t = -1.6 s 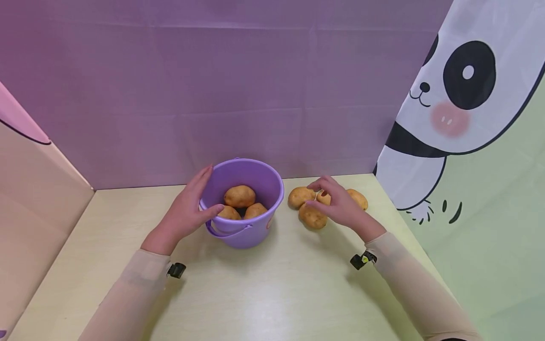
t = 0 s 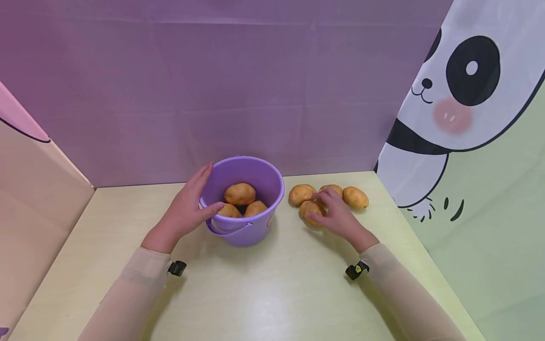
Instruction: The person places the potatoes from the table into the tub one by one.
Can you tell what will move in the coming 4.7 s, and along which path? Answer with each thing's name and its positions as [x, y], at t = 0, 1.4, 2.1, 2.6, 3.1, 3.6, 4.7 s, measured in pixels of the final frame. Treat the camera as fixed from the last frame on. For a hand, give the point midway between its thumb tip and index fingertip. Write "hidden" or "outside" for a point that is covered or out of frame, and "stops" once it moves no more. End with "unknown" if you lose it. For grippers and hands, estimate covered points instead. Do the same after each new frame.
yellow-brown potato: [312, 213] [311, 212] [311, 212] [310, 208] [310, 201] [310, 192] [297, 172]
right hand: [301, 207] [296, 211] [299, 209] [298, 206] [297, 199] [297, 191] [284, 172]

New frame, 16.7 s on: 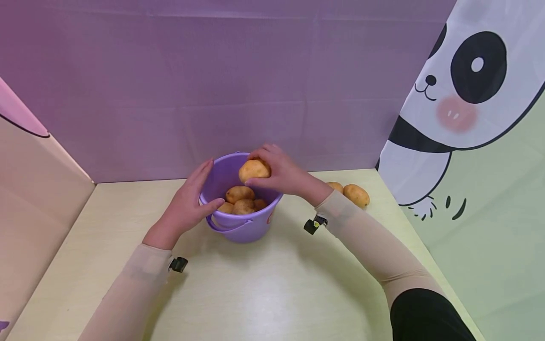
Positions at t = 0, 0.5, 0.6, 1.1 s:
yellow-brown potato: [255, 171] [254, 187] stops

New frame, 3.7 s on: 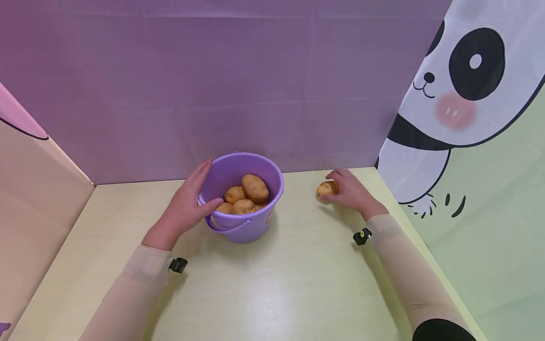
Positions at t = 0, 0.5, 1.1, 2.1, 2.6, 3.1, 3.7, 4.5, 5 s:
yellow-brown potato: [328, 190] [327, 191] [327, 190] [325, 184] [320, 182] [317, 181] [312, 175] [298, 167] [282, 164]
right hand: [315, 188] [314, 191] [315, 192] [311, 184] [307, 183] [302, 183] [298, 178] [284, 171] [269, 168]

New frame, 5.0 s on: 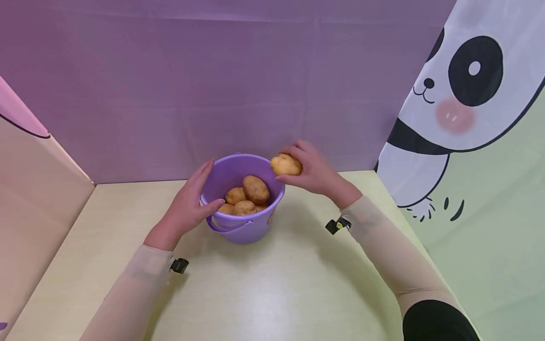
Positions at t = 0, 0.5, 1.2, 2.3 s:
yellow-brown potato: [286, 166] [267, 170] [250, 174] [232, 178]
right hand: [270, 169] [253, 173] [237, 178] [220, 183]

